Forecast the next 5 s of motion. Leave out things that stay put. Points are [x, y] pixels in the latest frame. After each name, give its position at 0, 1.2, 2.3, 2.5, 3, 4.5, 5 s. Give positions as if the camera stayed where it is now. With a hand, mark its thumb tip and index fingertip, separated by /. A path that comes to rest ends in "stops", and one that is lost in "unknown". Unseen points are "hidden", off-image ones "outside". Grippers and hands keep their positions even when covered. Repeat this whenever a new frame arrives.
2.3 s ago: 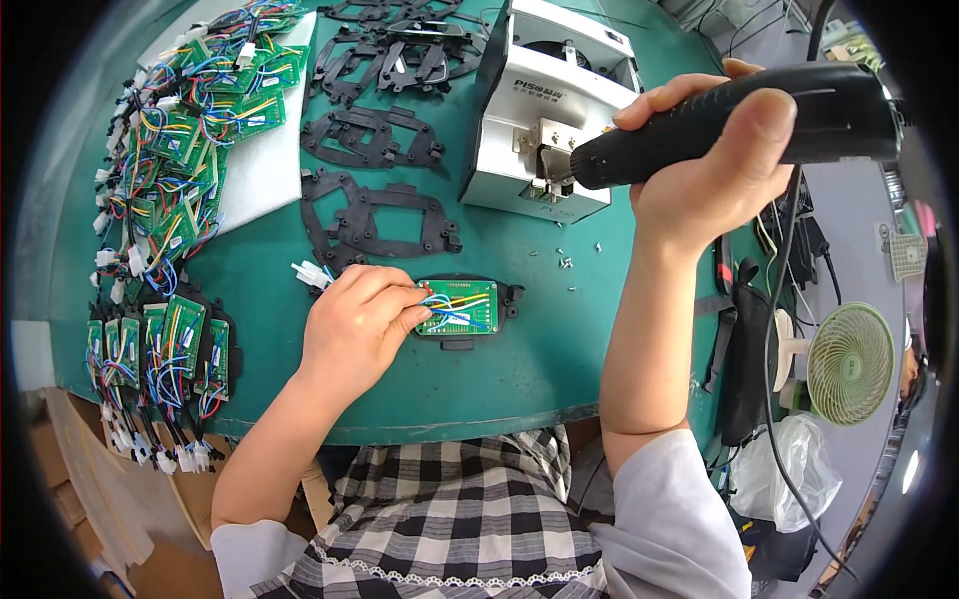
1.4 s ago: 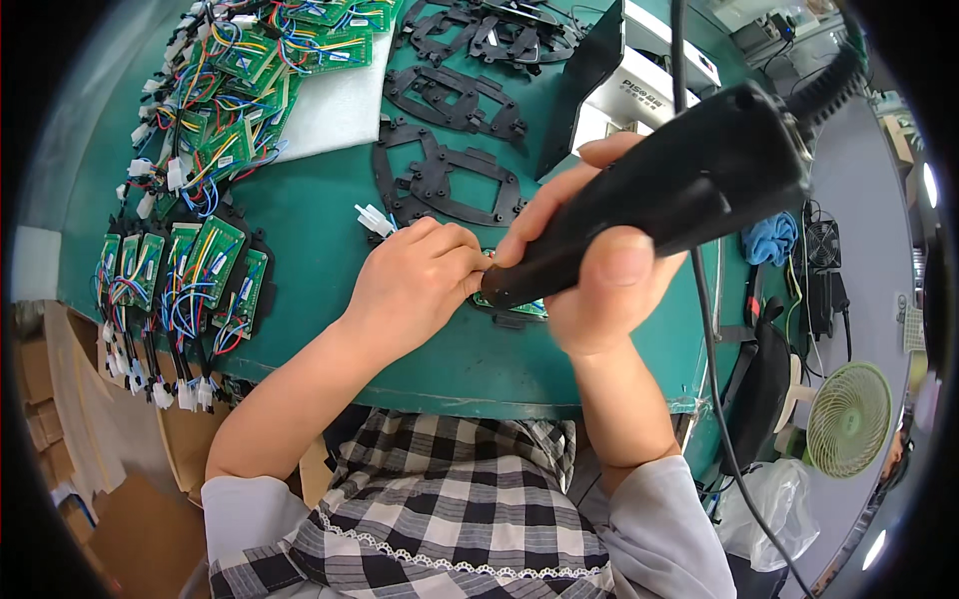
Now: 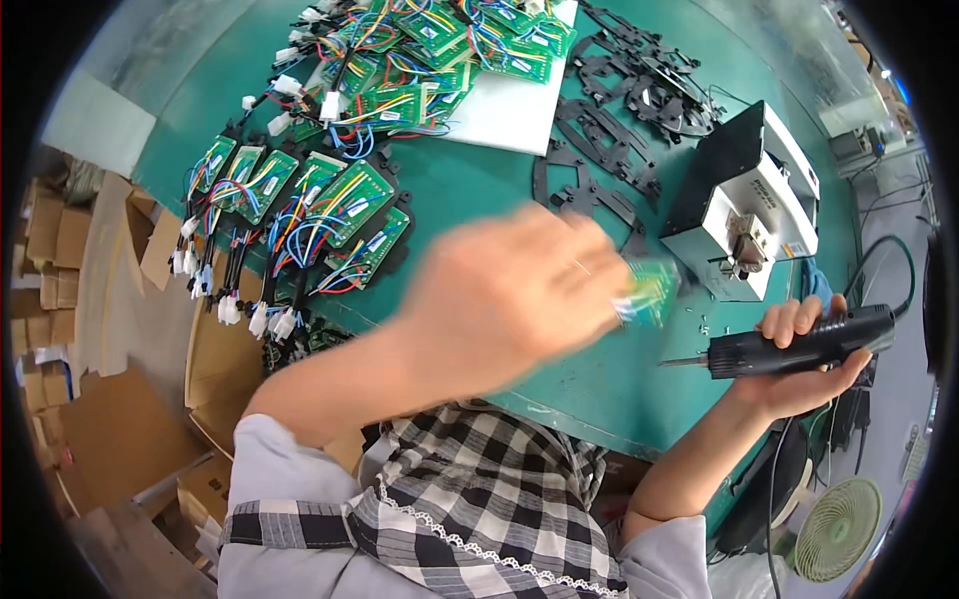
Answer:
black electric screwdriver: [797, 344] [786, 342] [792, 356] [792, 357] [784, 343] [848, 300] [814, 306]
black plastic bracket: hidden [677, 100] [637, 327] stops
green circuit board with wires: hidden hidden [568, 10] outside [605, 306] [605, 303] [606, 321]
left hand: [586, 309]/[601, 275] [663, 102]/[644, 96] [569, 26]/[559, 5] outside [587, 297]/[594, 282] [579, 326]/[579, 282] [580, 341]/[587, 299]
right hand: [865, 358]/[838, 291] [835, 356]/[809, 302] [834, 373]/[816, 322] [836, 374]/[819, 325] [831, 357]/[811, 315] [870, 282]/[855, 253] [825, 308]/[806, 254]

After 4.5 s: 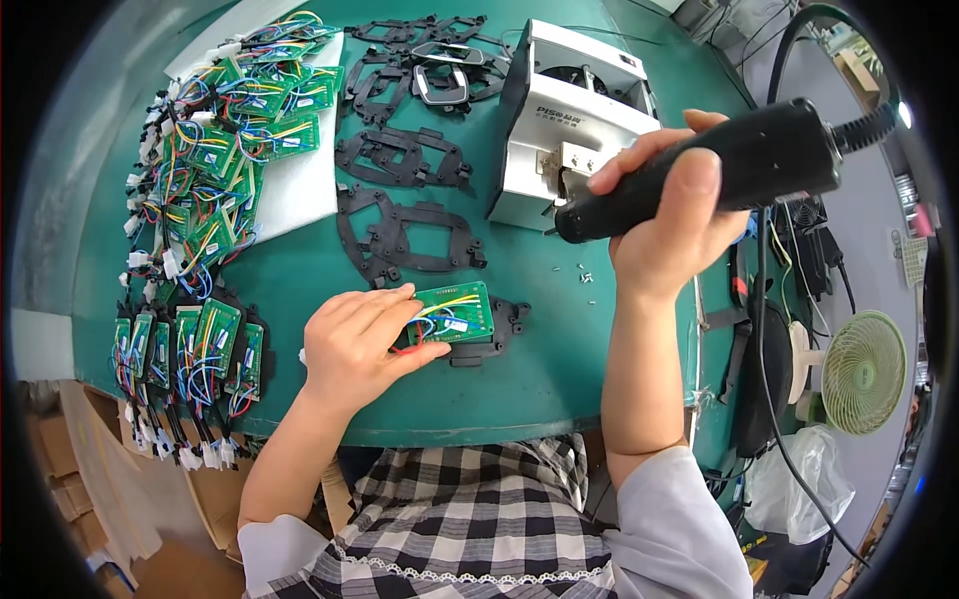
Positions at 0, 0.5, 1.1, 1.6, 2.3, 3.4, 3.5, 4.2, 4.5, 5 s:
black electric screwdriver: [697, 174] [645, 211] [615, 215] [748, 156] [656, 246] [642, 277] [638, 276] [672, 298] stops
green circuit board with wires: [451, 313] [467, 325] [465, 326] [468, 324] [471, 316] [467, 318] [468, 318] [475, 315] stops
left hand: [440, 345]/[413, 309] [453, 355]/[434, 318] [449, 356]/[435, 317] [452, 360]/[439, 314] [456, 356]/[439, 307] [440, 358]/[417, 289] [438, 357]/[418, 294] [495, 365]/[484, 346] [486, 351]/[478, 337] [483, 346]/[480, 332]
right hand: [708, 136]/[686, 111] [639, 216]/[618, 152] [566, 262]/[562, 186] [800, 134]/[752, 92] [665, 256]/[632, 188] [630, 307]/[622, 216] [621, 305]/[617, 216] [790, 326]/[708, 201] [794, 342]/[720, 210] unknown

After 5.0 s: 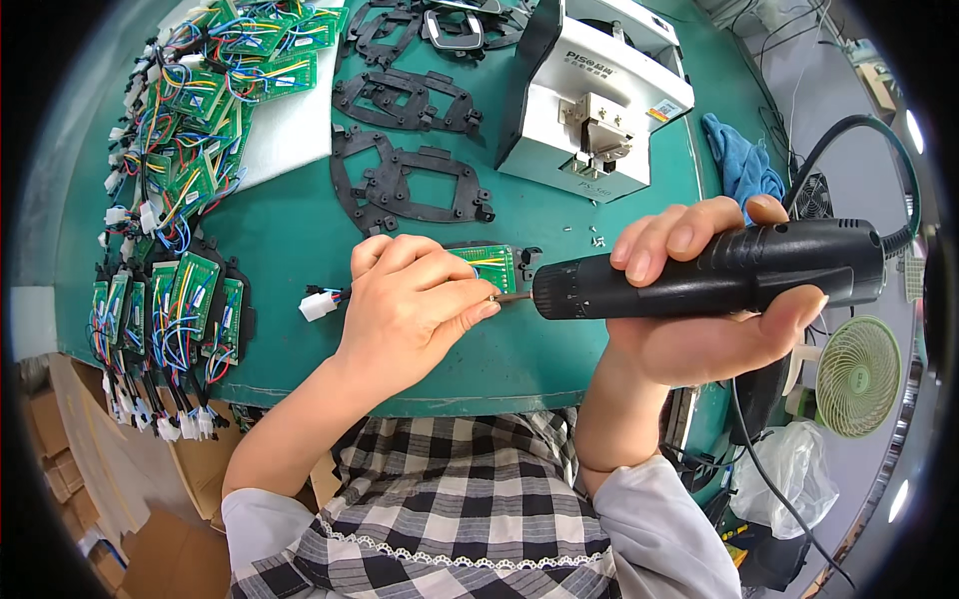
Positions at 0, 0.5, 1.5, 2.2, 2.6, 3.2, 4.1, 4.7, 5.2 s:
black electric screwdriver: [710, 271] [704, 265] [684, 261] [793, 198] [772, 116] [596, 122] [780, 114] [683, 212] [613, 214]
black plastic bracket: [487, 271] [487, 270] [476, 278] [499, 286] [500, 287] [496, 290] [499, 288] [495, 290] [496, 303]
green circuit board with wires: [479, 271] [479, 270] [474, 274] [498, 283] [498, 283] [498, 287] [497, 287] [495, 285] [488, 289]
left hand: [488, 309]/[485, 294] [489, 305]/[484, 292] [436, 314]/[423, 253] [463, 318]/[459, 271] [463, 319]/[462, 275] [463, 313]/[466, 275] [456, 292]/[460, 270] stops

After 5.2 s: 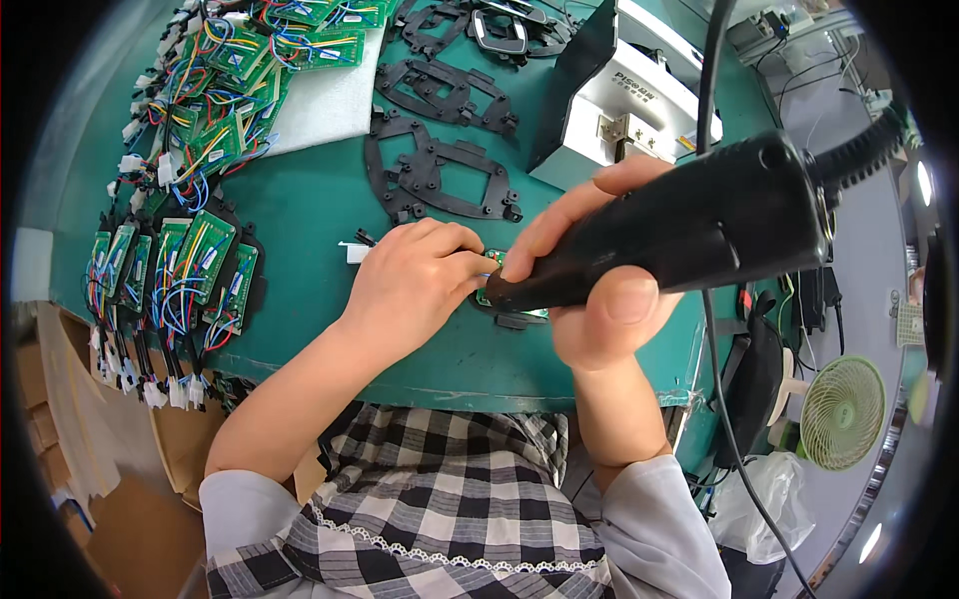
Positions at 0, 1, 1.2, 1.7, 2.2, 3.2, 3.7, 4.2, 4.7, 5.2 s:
black electric screwdriver: [662, 225] [706, 259] [715, 255] [724, 248] [708, 250] [705, 248] [706, 245] [715, 247] [811, 173] [808, 163]
black plastic bracket: [512, 302] [519, 293] [500, 254] hidden hidden hidden hidden hidden hidden hidden
green circuit board with wires: [506, 288] [521, 289] [496, 258] hidden hidden hidden hidden hidden hidden hidden
black plastic bracket with silver rim: [499, 31] [499, 31] [499, 31] [499, 31] [512, 43] [499, 283] stops
green circuit board with wires: [334, 49] [334, 49] [334, 49] [334, 49] [334, 49] [328, 56] [490, 195] [506, 296] [504, 274] [487, 247]
left hand: [473, 281]/[481, 267] [494, 299]/[504, 247] [473, 302]/[474, 242] [73, 225]/[59, 220] [546, 54]/[501, 34] [303, 93]/[320, 37] [461, 247]/[477, 162] [487, 338]/[496, 269] [477, 314]/[476, 250] [461, 287]/[450, 231]
right hand: [632, 285]/[603, 165] [809, 278]/[746, 181] [811, 254]/[753, 178] [799, 238]/[750, 186] [775, 244]/[730, 201] [767, 236]/[725, 197] [769, 235]/[727, 200] [776, 239]/[736, 204] [830, 145]/[811, 128] [809, 153]/[788, 101]

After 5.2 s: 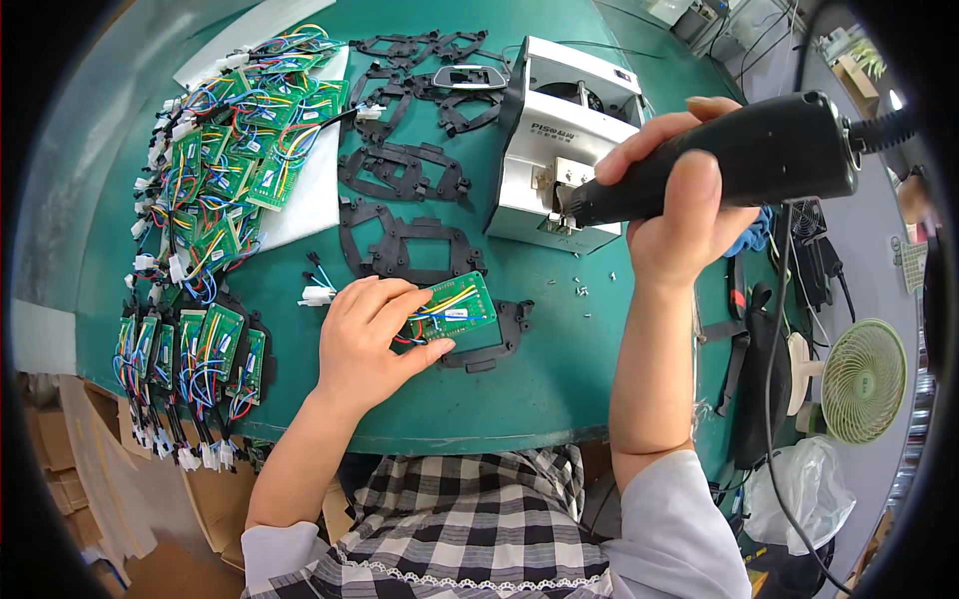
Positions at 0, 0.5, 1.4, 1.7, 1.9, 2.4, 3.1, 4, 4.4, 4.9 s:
black electric screwdriver: [712, 162] [674, 222] [603, 223] [726, 209] [735, 179] [707, 188] [628, 304] [648, 191] [531, 190] [513, 198]
black plastic bracket with silver rim: [477, 332] [479, 336] [480, 334] [479, 335] [481, 334] [483, 327] [483, 327] [492, 338] stops
green circuit board with wires: [454, 308] [478, 327] [477, 332] [476, 332] [480, 330] [480, 324] [480, 325] [488, 335] stops
left hand: [441, 345]/[422, 299] [466, 363]/[453, 315] [463, 367]/[457, 321] [462, 375]/[456, 321] [462, 375]/[457, 319] [462, 369]/[455, 317] [456, 365]/[457, 316] stops
right hand: [692, 156]/[689, 99] [698, 206]/[661, 159] [550, 270]/[551, 190] [786, 191]/[737, 138] [775, 147]/[741, 111] [721, 143]/[696, 121] [584, 363]/[582, 242] [673, 155]/[632, 117] [464, 207]/[488, 153] [428, 260]/[462, 174]

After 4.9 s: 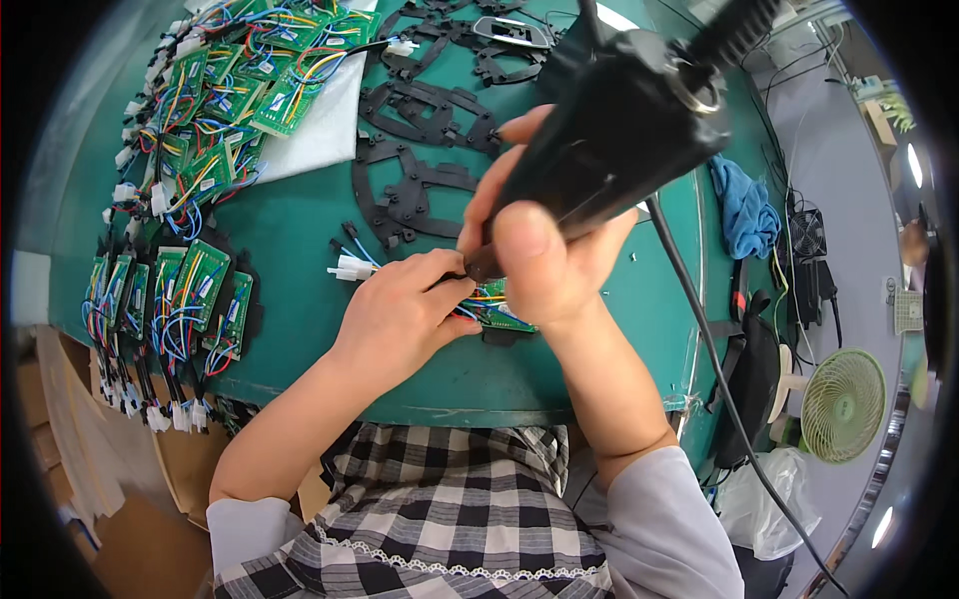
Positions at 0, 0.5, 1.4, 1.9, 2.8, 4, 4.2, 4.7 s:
black electric screwdriver: [599, 153] [776, 155] [613, 234] [590, 273] [692, 247] [684, 252] [678, 248] [693, 252]
black plastic bracket with silver rim: [512, 31] [512, 31] [512, 31] [512, 31] [512, 31] [488, 57] [473, 77] [454, 290]
left hand: [466, 328]/[468, 284] [465, 313]/[458, 288] [463, 294]/[461, 283] [462, 295]/[461, 282] [194, 259]/[161, 223] [470, 73]/[464, 62] [467, 106]/[464, 89] [452, 259]/[445, 256]
right hand: [506, 203]/[526, 118] [813, 123]/[771, 93] [577, 303]/[562, 172] [514, 354]/[529, 197] [772, 233]/[713, 182] [752, 242]/[707, 199] [739, 231]/[694, 198] [754, 240]/[714, 206]

